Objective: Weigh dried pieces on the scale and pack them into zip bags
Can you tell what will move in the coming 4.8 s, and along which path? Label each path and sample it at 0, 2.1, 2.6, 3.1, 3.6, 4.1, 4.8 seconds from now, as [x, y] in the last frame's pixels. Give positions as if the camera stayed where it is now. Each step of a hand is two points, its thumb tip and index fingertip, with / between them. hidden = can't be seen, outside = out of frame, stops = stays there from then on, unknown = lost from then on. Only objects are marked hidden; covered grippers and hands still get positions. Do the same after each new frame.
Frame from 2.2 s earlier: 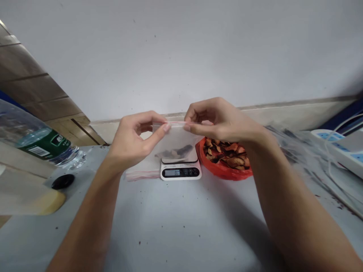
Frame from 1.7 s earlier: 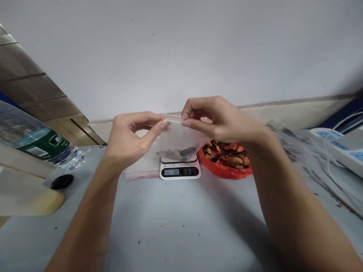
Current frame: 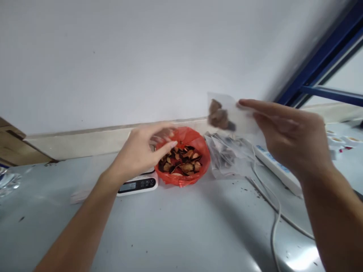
clear zip bag with dried pieces: [230, 115] [228, 152] stops
handful of dark dried peel pieces: hidden hidden [180, 156] [170, 148] [128, 161] [130, 164] [130, 164]
left hand: [175, 142]/[177, 134] [152, 171]/[148, 180] [145, 169]/[145, 177] [125, 170]/[135, 162] [116, 173]/[123, 163] [109, 173]/[116, 167] [95, 192]/[102, 186]
right hand: [243, 117]/[226, 109] [184, 166]/[176, 164] [186, 157]/[179, 160] [173, 150]/[170, 152] [134, 163]/[126, 162] [137, 154]/[130, 151] [175, 163]/[173, 161]

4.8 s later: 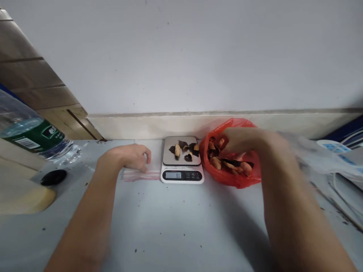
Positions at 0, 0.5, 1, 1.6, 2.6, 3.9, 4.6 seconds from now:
clear zip bag with red seal: hidden hidden [142, 163] [153, 144] [144, 156] stops
left hand: [144, 172]/[147, 168] [149, 174]/[149, 166] [142, 166]/[146, 168] [152, 127]/[150, 123] [153, 163]/[152, 135] [159, 165]/[159, 139] [160, 167]/[160, 141]
right hand: [226, 157]/[227, 156] [234, 150]/[229, 149] [192, 145]/[182, 139] [164, 136]/[174, 150] [182, 146]/[183, 133] [220, 148]/[227, 149] [197, 138]/[190, 137]

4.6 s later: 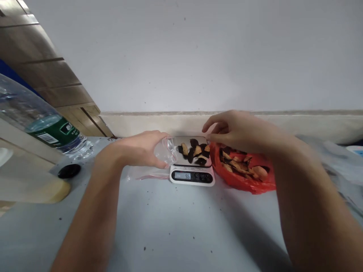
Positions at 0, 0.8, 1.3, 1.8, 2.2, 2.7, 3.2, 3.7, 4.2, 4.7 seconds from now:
clear zip bag with red seal: [154, 157] [153, 160] [153, 161] [156, 161] [157, 157] [154, 160] [164, 155] [162, 148] [168, 143] [196, 147]
handful of dark dried peel pieces: [193, 152] [192, 153] [192, 152] [191, 151] [188, 152] [189, 147] [183, 131] [161, 151] [164, 160] [197, 162]
left hand: [170, 167]/[170, 140] [168, 169]/[168, 143] [169, 170]/[169, 143] [174, 171]/[173, 148] [175, 161]/[170, 140] [170, 166]/[169, 144] [178, 163]/[177, 146] [177, 153]/[175, 133] [174, 138]/[176, 101] [180, 132]/[178, 119]
right hand: [209, 138]/[201, 137] [194, 152]/[186, 140] [207, 160]/[195, 150] [203, 153]/[202, 153] [182, 145]/[181, 133] [194, 156]/[181, 146] [184, 142]/[174, 127] [180, 139]/[166, 118] [194, 138]/[189, 135] [193, 128]/[208, 128]

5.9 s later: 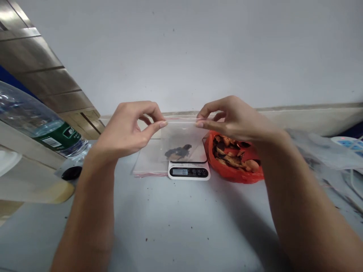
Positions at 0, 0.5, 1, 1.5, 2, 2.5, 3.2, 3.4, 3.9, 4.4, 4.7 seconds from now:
clear zip bag with red seal: [183, 141] [186, 140] [272, 144] [348, 146] [326, 148] stops
handful of dark dried peel pieces: [179, 153] [181, 152] [243, 139] [298, 128] [301, 132] stops
handful of tan dried peel pieces: hidden hidden hidden hidden hidden [236, 155] [242, 135] [207, 133] [187, 147] [189, 150] [189, 150]
left hand: [168, 122]/[161, 128] [171, 123]/[165, 130] [234, 120]/[247, 116] [233, 172]/[228, 169] [209, 166]/[216, 177] [216, 167]/[220, 173] [185, 156]/[184, 148] [171, 156]/[168, 145] [169, 158]/[167, 146] [160, 163]/[158, 154] [151, 176]/[155, 166]
right hand: [190, 125]/[202, 130] [201, 125]/[216, 130] unknown

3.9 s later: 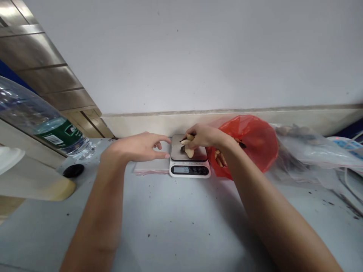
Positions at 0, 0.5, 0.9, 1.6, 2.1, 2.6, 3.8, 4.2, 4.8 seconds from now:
clear zip bag with red seal: hidden hidden [152, 160] [152, 160] [153, 160] [152, 155] [163, 142] [158, 150] [159, 150]
left hand: [171, 155]/[169, 144] [162, 160]/[159, 152] [153, 174]/[156, 164] [152, 168]/[156, 169] [147, 166]/[155, 169] [138, 159]/[151, 157] [182, 156]/[176, 122] [176, 162]/[169, 133] [177, 162]/[171, 135]
right hand: [193, 151]/[188, 146] [191, 156]/[183, 142] [207, 142]/[205, 145] unknown

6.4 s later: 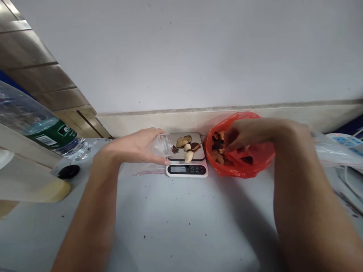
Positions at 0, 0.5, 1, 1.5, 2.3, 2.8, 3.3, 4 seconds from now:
clear zip bag with red seal: [155, 152] [155, 152] [153, 153] [152, 154] [156, 154] [159, 151] [156, 146] [147, 145]
handful of tan dried peel pieces: [187, 147] [187, 147] [184, 146] [185, 143] [187, 143] [186, 136] [186, 146] [186, 146]
left hand: [172, 162]/[165, 135] [175, 164]/[164, 136] [170, 164]/[163, 141] [170, 165]/[164, 142] [172, 164]/[167, 142] [184, 160]/[175, 143] [183, 149]/[177, 132] [166, 147]/[160, 132]

